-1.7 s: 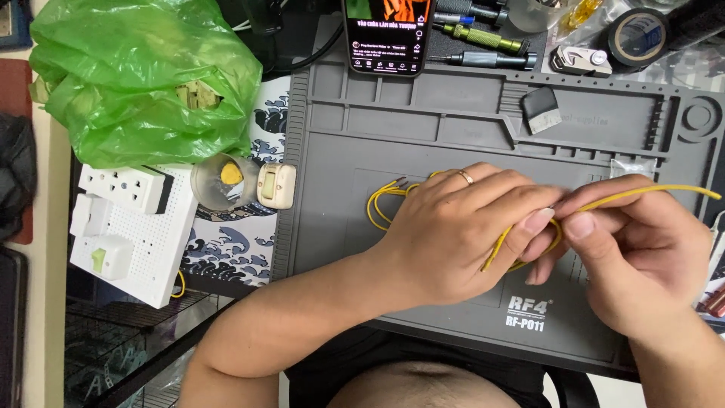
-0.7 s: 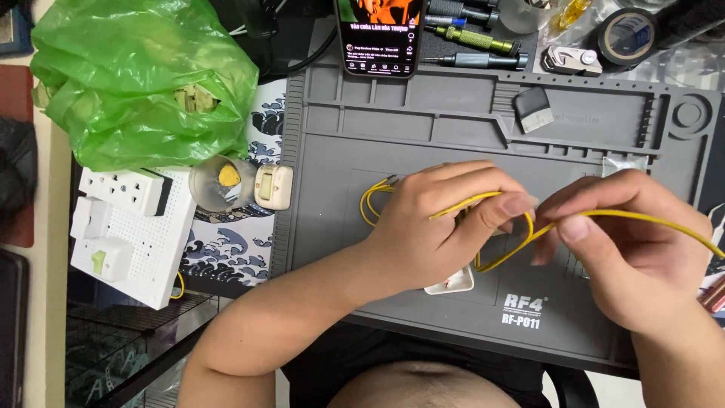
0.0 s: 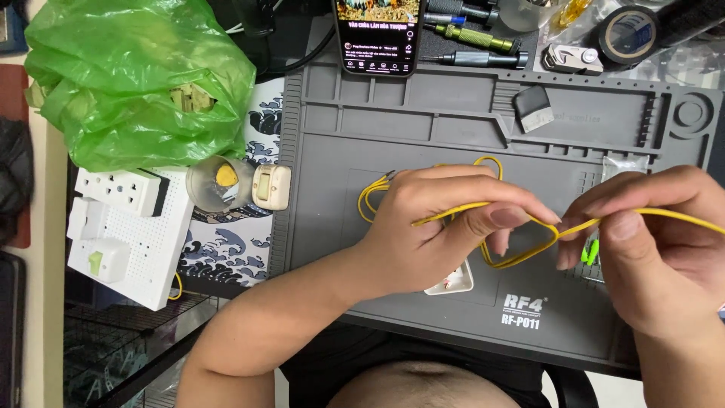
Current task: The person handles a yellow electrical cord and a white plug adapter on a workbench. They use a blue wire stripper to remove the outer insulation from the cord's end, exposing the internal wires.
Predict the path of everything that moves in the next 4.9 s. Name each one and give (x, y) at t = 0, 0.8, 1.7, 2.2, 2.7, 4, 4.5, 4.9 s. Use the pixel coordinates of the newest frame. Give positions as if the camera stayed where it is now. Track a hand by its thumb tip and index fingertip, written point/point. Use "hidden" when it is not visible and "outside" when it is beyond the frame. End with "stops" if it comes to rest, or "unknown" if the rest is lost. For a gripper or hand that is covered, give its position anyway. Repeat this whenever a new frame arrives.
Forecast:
yellow electrical cord: (504, 264) (481, 243) (495, 184) (501, 171) (456, 195) (455, 190) (456, 185) (454, 177)
left hand: (512, 207)/(550, 217) (502, 178)/(531, 204) (508, 195)/(526, 220) (504, 189)/(494, 237) (531, 261)/(488, 292) (521, 265)/(456, 267) (527, 240)/(472, 257) (510, 221)/(479, 260)
right hand: (617, 218)/(607, 211) (562, 225)/(555, 220) (618, 219)/(587, 200) (705, 251)/(549, 229) (712, 202)/(577, 211) (555, 228)/(535, 214) (567, 205)/(561, 189) (608, 199)/(570, 217)

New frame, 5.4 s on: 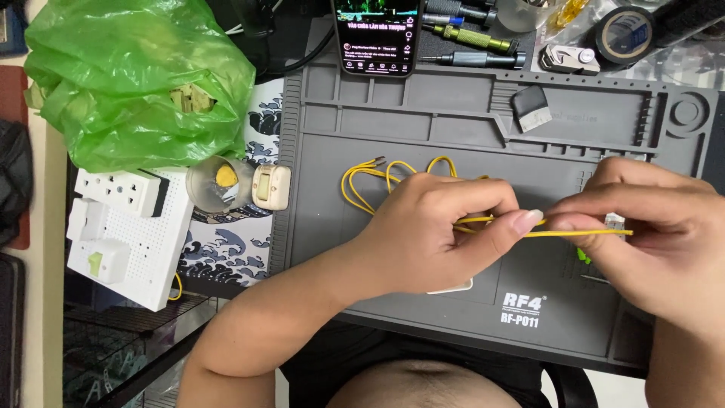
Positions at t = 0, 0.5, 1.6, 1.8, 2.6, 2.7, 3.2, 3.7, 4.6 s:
yellow electrical cord: (462, 222) (463, 216) (463, 224) (454, 218) (452, 205) (469, 210) (454, 221) (460, 223) (463, 180)
left hand: (526, 222)/(500, 238) (525, 211)/(492, 233) (527, 216)/(481, 241) (520, 201)/(509, 231) (452, 139)/(477, 142) (484, 166)/(500, 166) (520, 210)/(517, 219) (520, 205)/(527, 216) (533, 225)/(521, 240)
right hand: (552, 215)/(549, 214) (592, 195)/(584, 178) (593, 212)/(590, 184) (608, 214)/(600, 185) (648, 213)/(620, 205) (660, 201)/(614, 207) (559, 215)/(551, 209) (562, 214)/(562, 207) (565, 206)/(559, 206)

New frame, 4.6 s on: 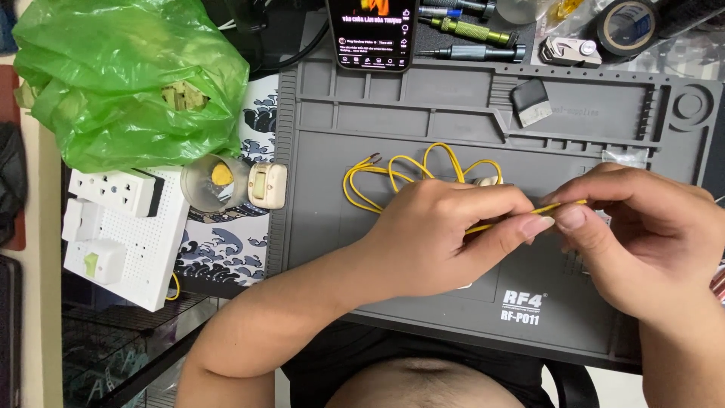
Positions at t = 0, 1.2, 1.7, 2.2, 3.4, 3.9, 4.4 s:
yellow electrical cord: (460, 178) (460, 177) (461, 178) (460, 178) (459, 180) (459, 180) (495, 186)
left hand: (531, 223)/(519, 239) (533, 231)/(522, 231) (535, 233)/(524, 233) (535, 235)/(526, 238) (532, 232)/(526, 229) (535, 236)/(521, 230) (493, 230)/(501, 223)
right hand: (564, 203)/(558, 203) (601, 217)/(563, 211) (602, 217)/(567, 212) (597, 218)/(567, 214) (568, 228)/(561, 219) (564, 232)/(560, 218) outside

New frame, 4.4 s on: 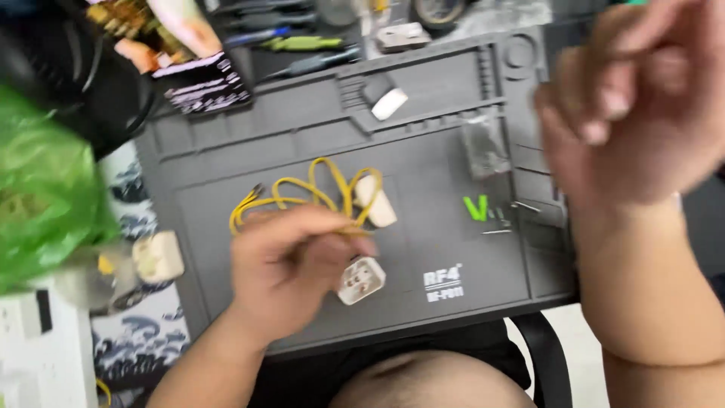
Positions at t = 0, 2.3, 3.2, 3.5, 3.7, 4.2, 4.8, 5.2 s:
yellow electrical cord: (334, 198) (262, 368) (276, 324) stops
blue-handled wire stripper: hidden (563, 249) (431, 340) (430, 343) (431, 340) (430, 341) (422, 347) (419, 343)
left hand: (345, 241)/(353, 231) outside/(377, 393) (395, 375)/(400, 361) (396, 372)/(398, 367) (394, 374)/(397, 369) (388, 369)/(392, 365) (400, 375)/(401, 371) (399, 373)/(399, 371)
right hand: (707, 12)/(625, 55) (598, 246)/(553, 223) (438, 377)/(404, 317) (437, 380)/(403, 320) (440, 378)/(402, 318) (438, 379)/(402, 320) (427, 385)/(397, 324) (423, 378)/(395, 323)

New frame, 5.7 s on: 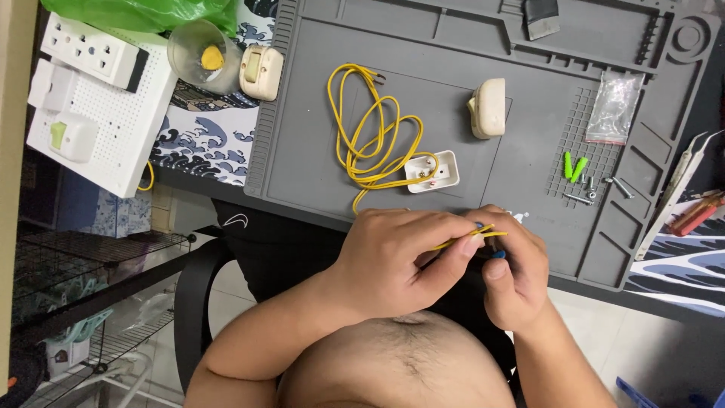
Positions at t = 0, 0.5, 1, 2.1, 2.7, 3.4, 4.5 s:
blue-handled wire stripper: (494, 244) (493, 248) (499, 247) (486, 249) (481, 251) (470, 256) (473, 267)
left hand: (468, 237)/(473, 238) (464, 235)/(470, 237) (467, 234)/(469, 238) (464, 237)/(462, 242) (458, 237)/(453, 245) (444, 241)/(455, 242) (437, 241)/(433, 253)
right hand: (495, 267)/(461, 230) (497, 272)/(464, 242) (508, 269)/(468, 236) (489, 274)/(456, 235) (489, 278)/(450, 232) (476, 282)/(447, 237) (476, 286)/(459, 255)

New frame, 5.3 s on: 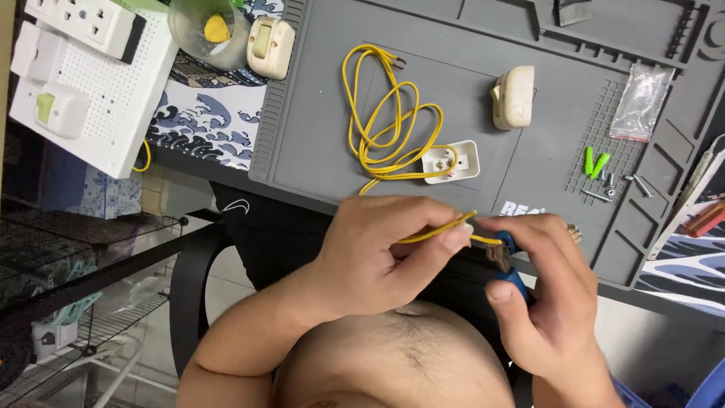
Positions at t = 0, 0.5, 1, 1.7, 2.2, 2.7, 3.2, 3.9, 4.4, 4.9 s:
blue-handled wire stripper: (504, 258) (498, 259) (500, 257) (498, 256) (504, 258) (505, 253) (503, 250) (516, 271) (497, 260) (496, 259)
left hand: (460, 231)/(457, 232) (467, 240)/(464, 239) (469, 242)/(466, 242) (464, 235)/(460, 248) (475, 235)/(469, 246) (472, 231)/(464, 234) (469, 230)/(463, 234) (453, 229)/(446, 259) (459, 233)/(447, 264) (463, 233)/(435, 261)
right hand: (500, 288)/(490, 225) (490, 286)/(488, 223) (491, 286)/(492, 217) (489, 275)/(484, 232) (499, 283)/(484, 228) (495, 277)/(495, 220) (491, 266)/(491, 224) (517, 300)/(508, 238) (485, 285)/(489, 216) (485, 289)/(486, 216)

